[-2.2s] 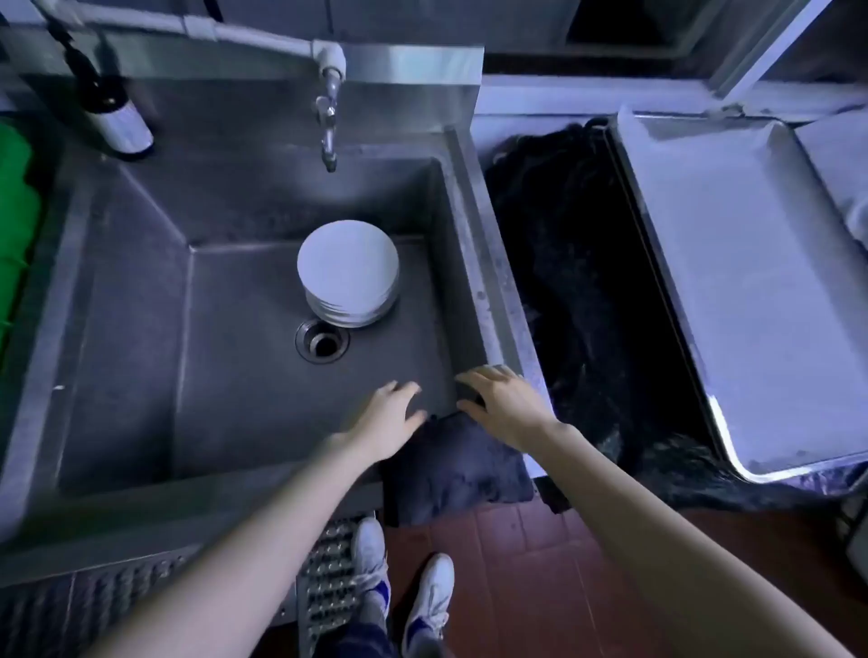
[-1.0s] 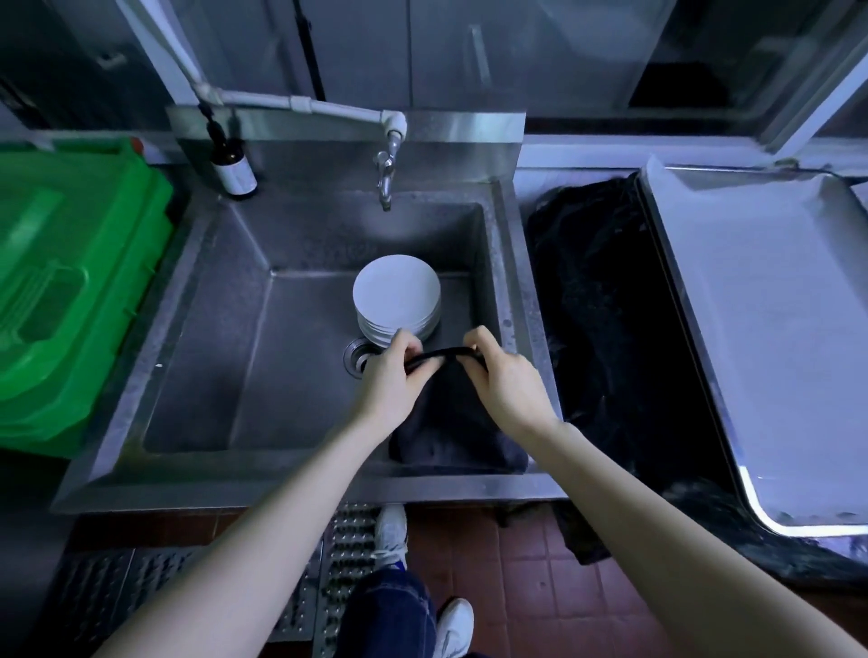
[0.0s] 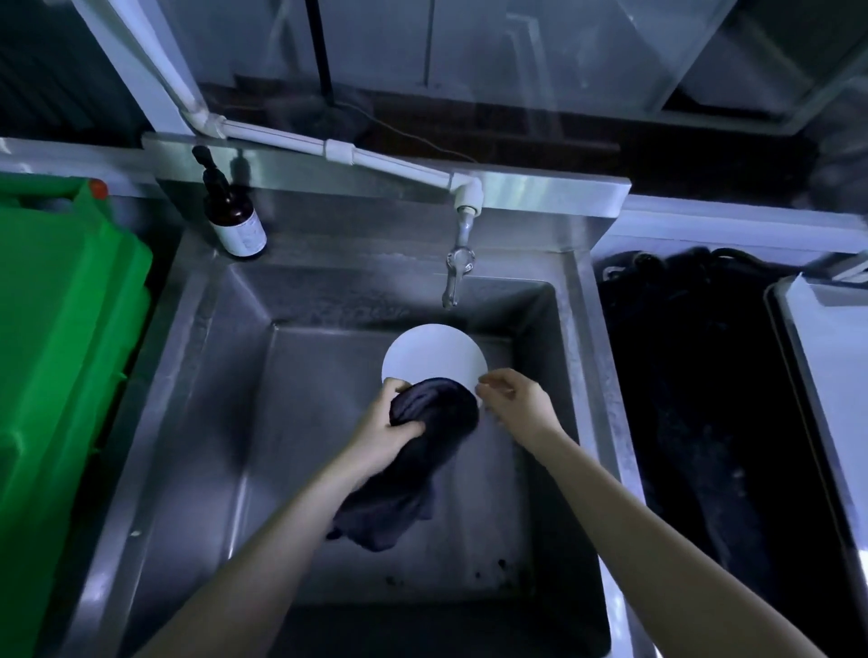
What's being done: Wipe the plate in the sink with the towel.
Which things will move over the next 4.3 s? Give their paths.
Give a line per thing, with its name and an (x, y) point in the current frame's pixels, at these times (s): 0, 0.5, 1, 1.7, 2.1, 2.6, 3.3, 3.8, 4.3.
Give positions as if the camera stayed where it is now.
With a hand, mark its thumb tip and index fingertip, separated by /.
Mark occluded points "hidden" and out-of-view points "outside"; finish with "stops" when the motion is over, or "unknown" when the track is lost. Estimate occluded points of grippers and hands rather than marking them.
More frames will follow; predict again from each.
yellow and dark gray towel: (411, 454) (408, 400) (412, 397) (381, 410) (373, 402) (414, 448) (484, 470) (510, 476) (511, 533)
white round plate: (434, 369) (434, 369) (438, 375) (452, 391) (442, 406) (501, 391) (547, 408) (570, 390) (590, 390)
left hand: (427, 430)/(419, 396) (394, 383)/(387, 367) (406, 374)/(395, 357) (367, 382)/(362, 347) (450, 466)/(450, 399) (533, 486)/(534, 384) (591, 479)/(595, 371) (644, 482)/(637, 368) (649, 506)/(645, 388)
right hand: (474, 388)/(477, 385) (468, 382)/(489, 363) (472, 379)/(488, 369) (497, 407)/(494, 378) (493, 428)/(488, 389) (557, 440)/(555, 390) (615, 464)/(604, 422) (638, 440)/(630, 403) (660, 436)/(657, 390)

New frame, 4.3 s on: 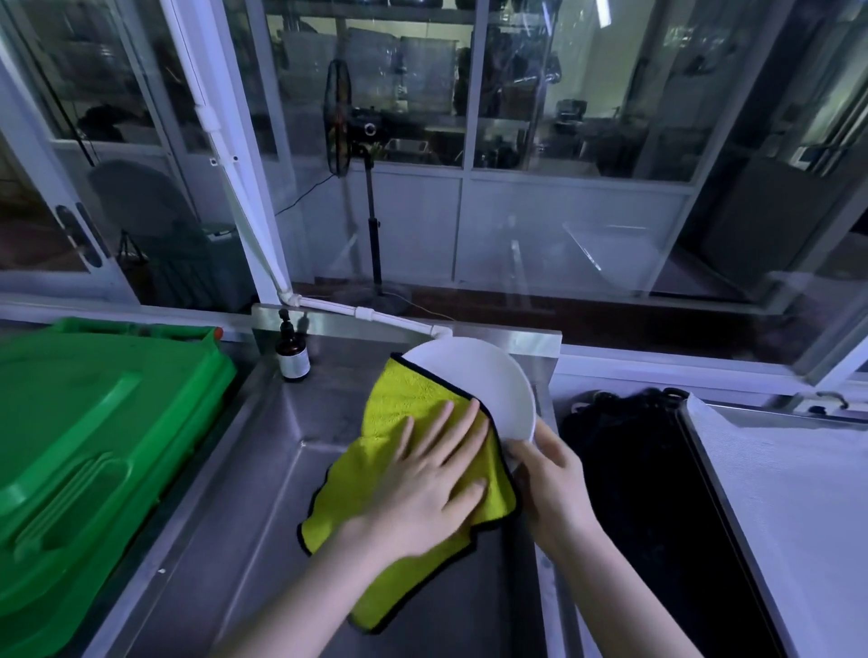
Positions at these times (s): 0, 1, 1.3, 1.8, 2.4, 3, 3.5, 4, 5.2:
yellow and dark gray towel: (400, 482) (392, 479) (392, 455) (392, 461) (385, 466) (375, 462) (389, 476) (391, 477) (398, 483)
white round plate: (458, 414) (450, 434) (420, 463) (455, 453) (443, 473) (436, 462) (452, 459) (444, 435) (456, 429)
left hand: (482, 474)/(486, 412) (446, 430)/(439, 372) (459, 444)/(452, 379) (423, 402)/(384, 363) (428, 414)/(416, 374) (404, 405)/(396, 376) (403, 404)/(393, 387) (385, 400)/(363, 373) (398, 389)/(380, 351)
right hand: (503, 446)/(494, 413) (508, 455)/(495, 414) (482, 466)/(463, 426) (503, 393)/(509, 421) (484, 396)/(505, 425) (476, 377)/(481, 378) (497, 384)/(518, 421) (508, 391)/(514, 433) (530, 395)/(524, 437)

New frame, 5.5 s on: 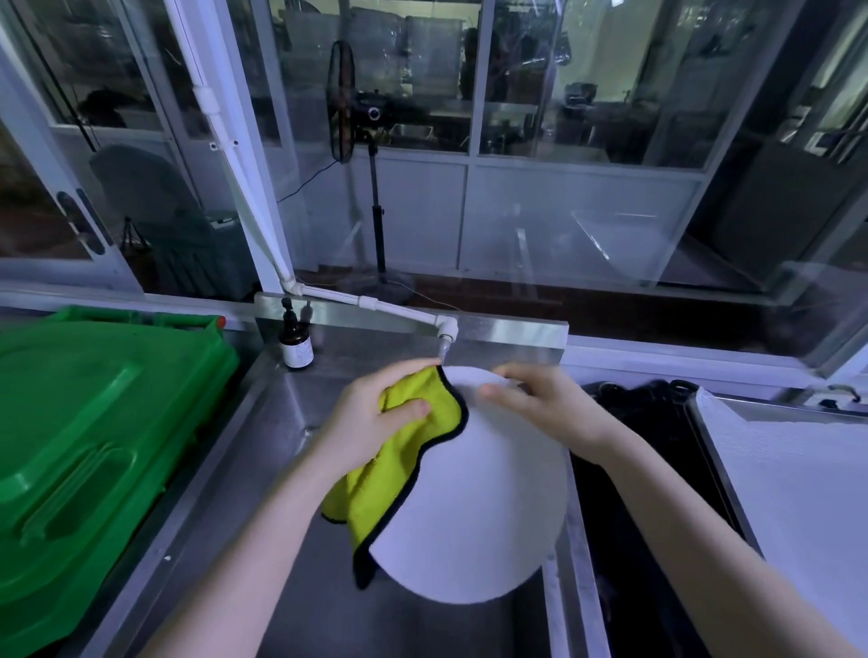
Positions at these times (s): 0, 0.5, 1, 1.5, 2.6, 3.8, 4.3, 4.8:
yellow and dark gray towel: (393, 461) (404, 474) (389, 469) (400, 460) (406, 476) (405, 488) (379, 451) (416, 460)
white round plate: (461, 484) (443, 408) (464, 424) (478, 466) (459, 416) (453, 425) (449, 408) (447, 432)
left hand: (428, 405)/(440, 359) (382, 388)/(360, 372) (397, 384)/(383, 365) (438, 389)/(442, 371) (391, 382)/(381, 373) (391, 417)/(360, 403) (373, 384)/(365, 367) (400, 342)/(386, 325)
right hand: (476, 383)/(483, 399) (514, 367)/(505, 388) (514, 355)/(508, 386) (481, 370)/(500, 397) (518, 381)/(516, 393) (517, 392)/(505, 406) (476, 471)/(440, 442) (446, 435)/(441, 446)

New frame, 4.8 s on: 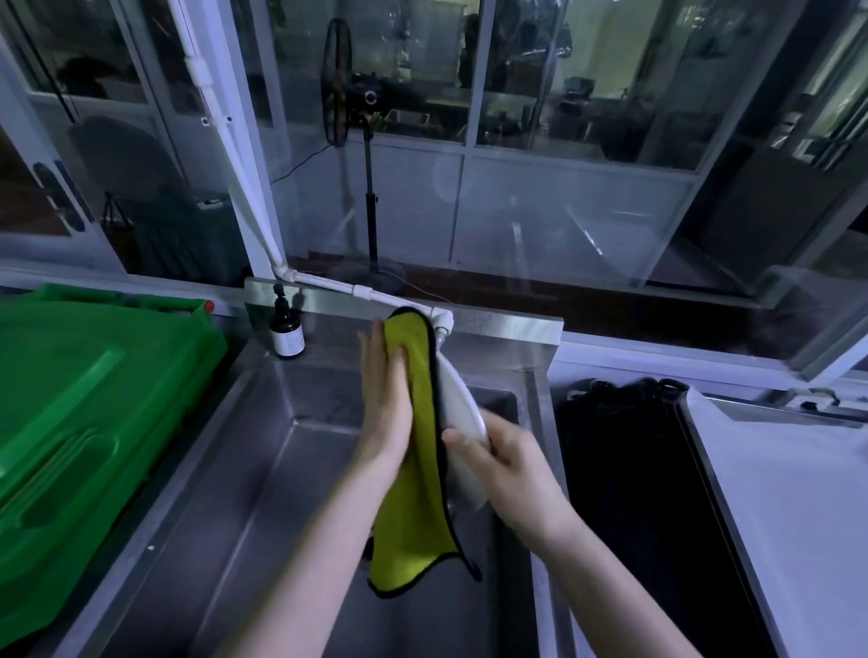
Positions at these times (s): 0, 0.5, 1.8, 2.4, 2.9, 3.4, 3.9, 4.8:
yellow and dark gray towel: (414, 454) (418, 447) (436, 490) (441, 438) (423, 447) (423, 444) (422, 448) (432, 455)
white round plate: (448, 427) (454, 416) (468, 389) (470, 383) (475, 387) (467, 404) (448, 433) (460, 426)
left hand: (402, 334)/(386, 316) (454, 364)/(451, 312) (463, 427)/(456, 368) (492, 414)/(492, 356) (457, 346)/(445, 295) (455, 338)/(444, 285) (461, 340)/(480, 316) (483, 345)/(496, 293)
right hand: (447, 431)/(442, 441) (490, 394)/(466, 378) (522, 370)/(497, 360) (516, 372)/(495, 359) (525, 368)/(501, 357) (513, 379)/(487, 373) (478, 404)/(464, 403) (499, 409)/(475, 403)

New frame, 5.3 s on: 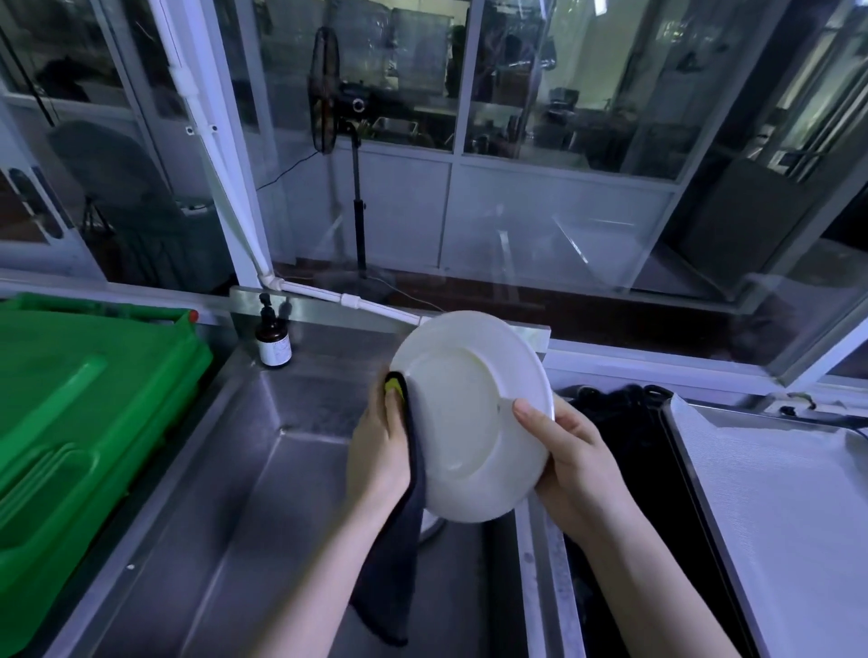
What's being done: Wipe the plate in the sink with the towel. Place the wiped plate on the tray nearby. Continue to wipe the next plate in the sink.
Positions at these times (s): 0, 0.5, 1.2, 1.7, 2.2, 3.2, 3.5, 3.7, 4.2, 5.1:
yellow and dark gray towel: (397, 509) (405, 485) (407, 480) (544, 550) (744, 615) (722, 615) (728, 581) (622, 533) (428, 452) (375, 473)
white round plate: (468, 417) (502, 419) (482, 418) (618, 466) (819, 561) (813, 588) stops
left hand: (391, 386)/(389, 360) (414, 377)/(416, 360) (427, 352)/(441, 369) (565, 449)/(572, 406) (790, 538)/(786, 502) (775, 550)/(777, 519) (722, 534)/(734, 464) (595, 490)/(613, 411) (426, 456)/(407, 421) (385, 471)/(375, 444)
right hand: (518, 404)/(496, 398) (558, 408)/(531, 399) (490, 448)/(468, 413) (685, 565)/(677, 474) outside outside (733, 601)/(718, 526) (632, 545)/(629, 526) (461, 407)/(451, 404) (432, 471)/(440, 460)

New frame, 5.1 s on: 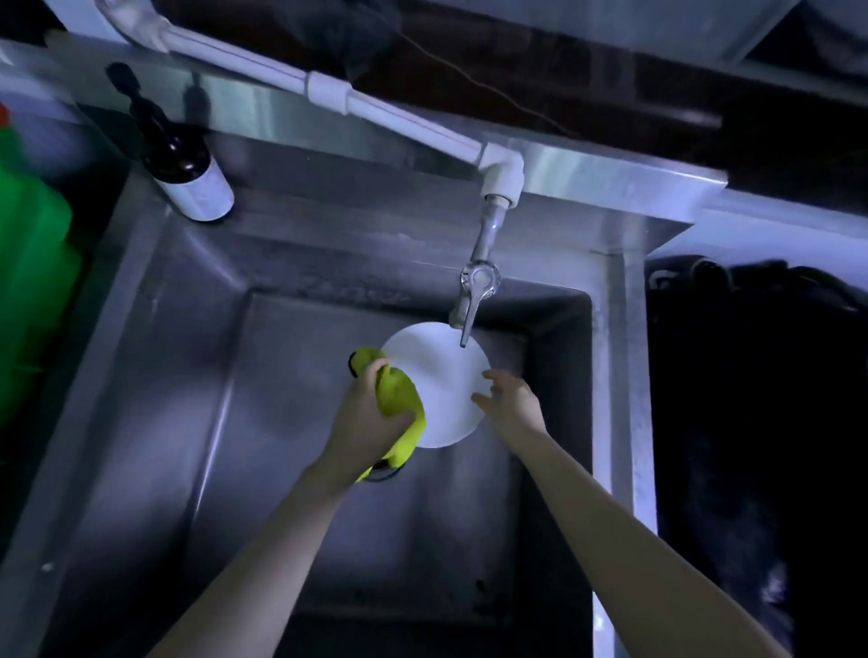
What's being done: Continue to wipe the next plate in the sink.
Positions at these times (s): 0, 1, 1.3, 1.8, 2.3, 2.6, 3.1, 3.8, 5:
yellow and dark gray towel: (393, 410) (403, 388) (405, 388) (382, 407) (419, 462) (447, 496) (447, 555) (494, 575) outside
white round plate: (433, 384) (433, 384) (437, 381) (445, 399) (437, 452) (450, 511) (488, 530) (438, 546) (520, 657)
left hand: (410, 413)/(391, 360) (402, 401)/(404, 361) (399, 400)/(404, 362) (391, 402)/(377, 371) (452, 527)/(475, 450) (488, 592)/(538, 536) outside/(542, 585) (522, 622)/(591, 552) outside/(422, 457)
right hand: (474, 395)/(483, 371) (476, 394)/(489, 381) (474, 388)/(487, 370) (488, 408)/(487, 393) (503, 478)/(499, 440) (542, 535)/(530, 500) (586, 577)/(583, 536) (552, 605)/(532, 554) (627, 582)/(635, 582)

